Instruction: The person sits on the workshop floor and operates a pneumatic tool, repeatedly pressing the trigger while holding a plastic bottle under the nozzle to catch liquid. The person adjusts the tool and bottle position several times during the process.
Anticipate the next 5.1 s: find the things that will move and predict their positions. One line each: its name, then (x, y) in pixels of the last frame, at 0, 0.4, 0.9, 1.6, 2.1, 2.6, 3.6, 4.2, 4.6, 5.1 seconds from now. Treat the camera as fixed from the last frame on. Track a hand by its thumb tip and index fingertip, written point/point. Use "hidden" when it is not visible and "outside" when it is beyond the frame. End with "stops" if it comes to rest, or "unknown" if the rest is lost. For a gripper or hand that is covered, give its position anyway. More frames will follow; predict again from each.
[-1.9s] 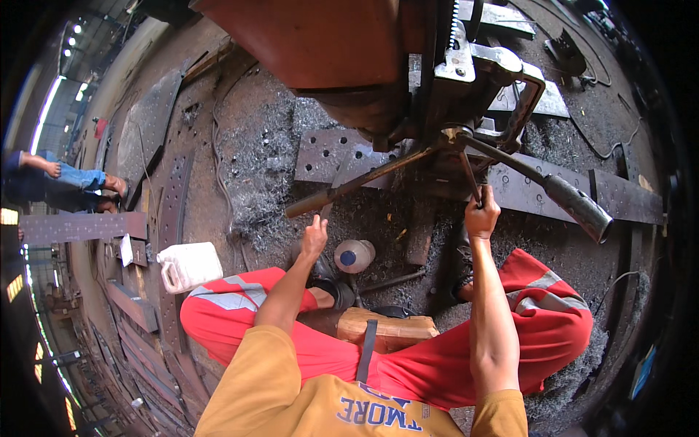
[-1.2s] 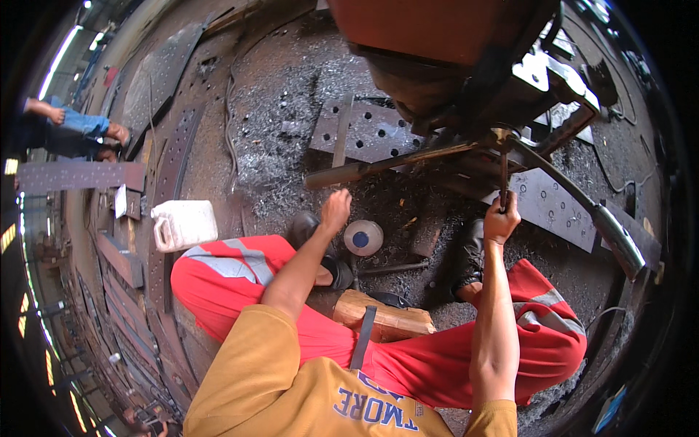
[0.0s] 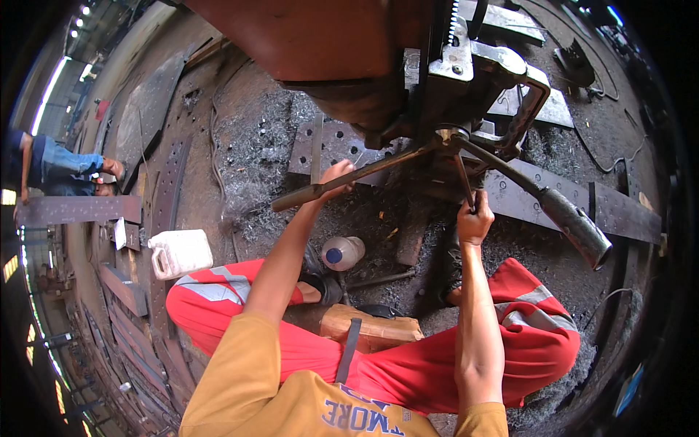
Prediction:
three-spoke drill feed handle: (449, 139) (443, 140) (444, 140) (443, 137) (465, 146) (468, 132) (426, 98) (443, 159) (439, 160) (451, 142)
thin bent wire: (358, 156) (374, 155) (377, 154) (361, 155) (350, 156) (350, 156) hidden hidden hidden hidden
left hand: (351, 168)/(350, 177) (369, 161)/(366, 164) (373, 162)/(369, 158) (361, 164)/(360, 156) (346, 164)/(339, 151) (225, 129)/(227, 136) (499, 211)/(494, 211) (269, 139)/(274, 167) (204, 139)/(219, 131) (315, 198)/(289, 183)
right hand: (471, 194)/(472, 192) (470, 194)/(471, 192) (470, 195)/(471, 192) (469, 193)/(471, 191) (474, 196)/(475, 194) (492, 193)/(492, 195) (599, 257)/(605, 242) (643, 264)/(648, 244) (632, 249)/(632, 233) (615, 238)/(612, 225)

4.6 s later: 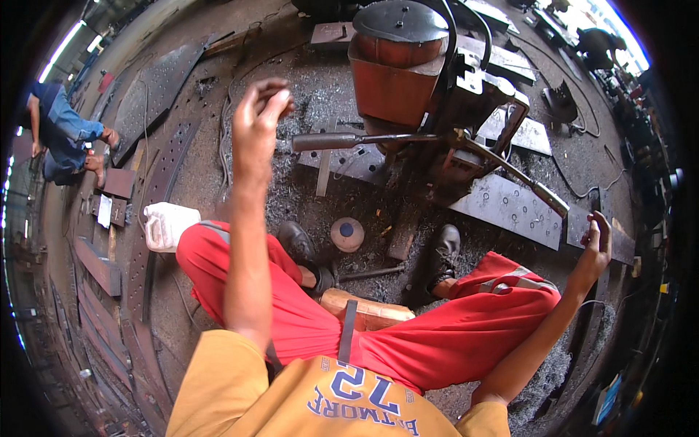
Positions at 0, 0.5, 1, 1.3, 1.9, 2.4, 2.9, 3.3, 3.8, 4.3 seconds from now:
left hand: (295, 87)/(298, 89) (352, 166)/(328, 153) (346, 165)/(348, 162) (348, 164)/(348, 160) (341, 164)/(341, 159) (341, 163)/(344, 160) (342, 165)/(342, 159) (343, 163)/(343, 158) (342, 164)/(344, 158) (349, 163)/(349, 155)
right hand: (598, 226)/(596, 215) (581, 214)/(578, 206) (574, 220)/(569, 213) (572, 221)/(568, 213) (563, 224)/(561, 214) (552, 228)/(553, 215) (544, 231)/(545, 218) (543, 233)/(544, 218) (535, 235)/(536, 219) (512, 229)/(512, 216)

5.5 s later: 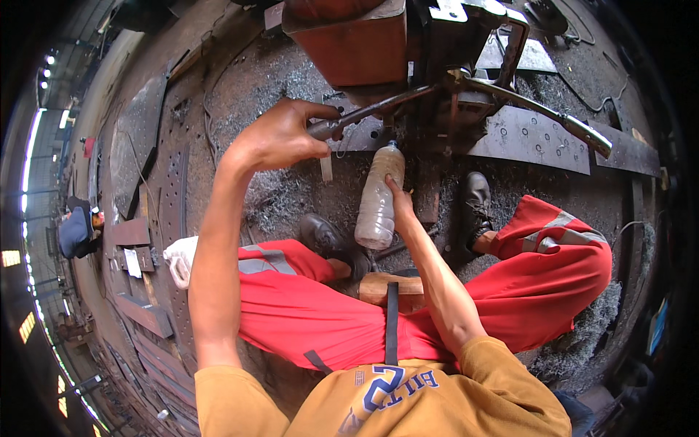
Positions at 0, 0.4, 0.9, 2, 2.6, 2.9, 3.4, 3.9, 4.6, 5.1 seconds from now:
clear plastic bottle with blue cap: (380, 197) (382, 196) (383, 196) (382, 197) (383, 196) (383, 196) (382, 196) (345, 190) (344, 214) (344, 214)
three-spoke drill feed handle: (457, 80) (456, 78) (457, 77) (455, 76) (456, 77) (457, 77) (453, 77) (451, 78) (456, 79) (442, 77)
left hand: (322, 153)/(324, 120) (323, 149)/(325, 116) (325, 149)/(328, 116) (329, 151)/(333, 115) (330, 147)/(333, 111) (327, 149)/(328, 115) (329, 150)/(331, 114) (333, 148)/(338, 114) (346, 138)/(347, 115) outside/(456, 76)
right hand: (385, 177)/(386, 190) (384, 179)/(386, 186) (386, 180)/(388, 188) (385, 182)/(386, 188) (386, 179)/(387, 186) (386, 180)/(385, 187) (386, 182)/(385, 187) (346, 203)/(359, 175) (553, 99)/(543, 97) (531, 123)/(531, 128)

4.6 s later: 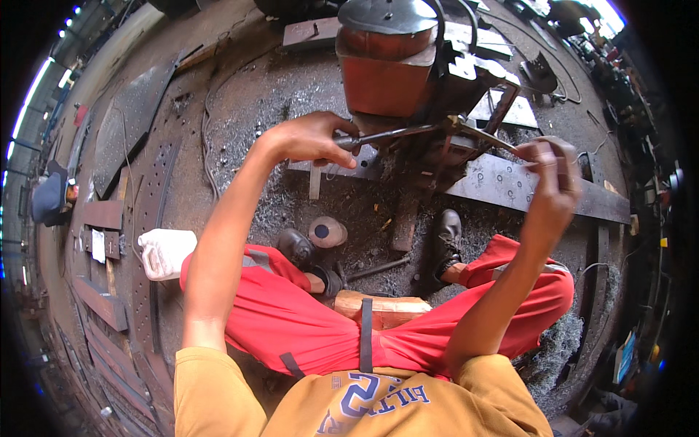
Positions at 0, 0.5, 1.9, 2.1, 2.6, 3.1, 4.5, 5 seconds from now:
flat metal strip: (316, 178) (316, 178) (316, 178) (316, 178) (349, 126) (348, 161) (344, 184) (292, 150)
three-spoke drill feed handle: (454, 123) (436, 122) (438, 144) (431, 145) (441, 150) (434, 143) (449, 138) (457, 141)
left hand: (357, 157)/(356, 138) (459, 59)/(469, 119) (285, 178)/(285, 180) (302, 185)/(294, 198) (316, 181)/(317, 183) (323, 203)/(316, 196) (313, 204)/(306, 207) (286, 181)/(285, 191)
right hand: (529, 145)/(521, 144) (507, 169)/(506, 174) (475, 181)/(469, 182) (459, 180)/(450, 182) (464, 186)/(457, 185) (464, 182)/(455, 181) (473, 182)/(463, 180) (471, 182)/(464, 179)

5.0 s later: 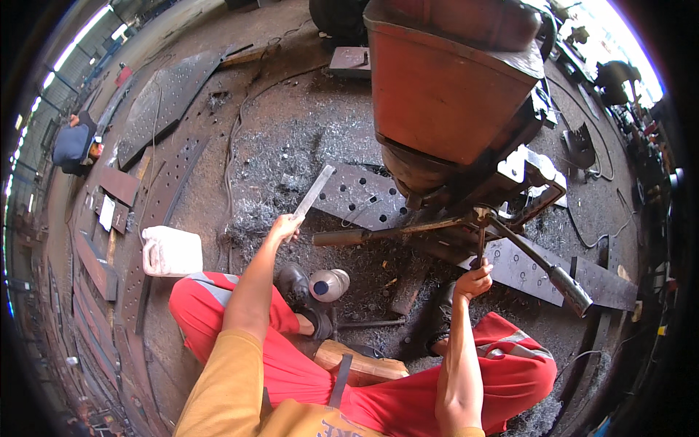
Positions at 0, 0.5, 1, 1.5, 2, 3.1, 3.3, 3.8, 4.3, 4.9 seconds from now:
flat metal strip: (312, 193) (318, 197) (330, 194) stops
three-spoke drill feed handle: (483, 216) (500, 222) (513, 232) (496, 224) (460, 204) (494, 227) (481, 217) (484, 220) (488, 224) (462, 195)
left hand: (302, 216)/(299, 225) (310, 221)/(311, 229) (322, 216)/(320, 222) (317, 187)/(316, 195) (431, 298)/(442, 293) (338, 156)/(338, 182) (326, 174)/(330, 188) (315, 209)/(321, 202) (221, 220)/(226, 197) (324, 206)/(311, 188)
right hand: (486, 263)/(480, 257) (493, 267)/(488, 262) (496, 274)/(500, 270) (503, 270)/(497, 265) (515, 262)/(508, 266) (621, 256)/(631, 235) (604, 260)/(610, 240) (446, 203)/(435, 185) (271, 212)/(282, 208) (361, 286)/(369, 267)

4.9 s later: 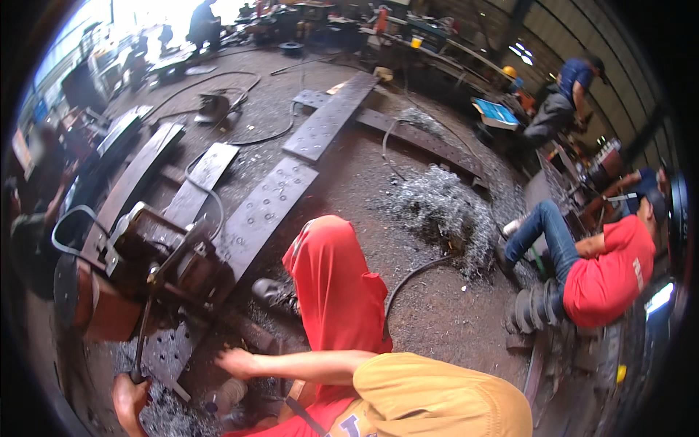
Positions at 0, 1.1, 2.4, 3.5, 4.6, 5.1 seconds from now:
clear plastic bottle with blue cap: (228, 395) (223, 385) (225, 370) (229, 366) (229, 352) (230, 354)
left hand: (142, 385)/(131, 387) (152, 372)/(144, 356) stops
right hand: (230, 374)/(215, 363) (234, 397)/(220, 383) (219, 364)/(225, 359) (223, 363)/(231, 352) (221, 349)/(229, 328) (224, 354)/(234, 332)

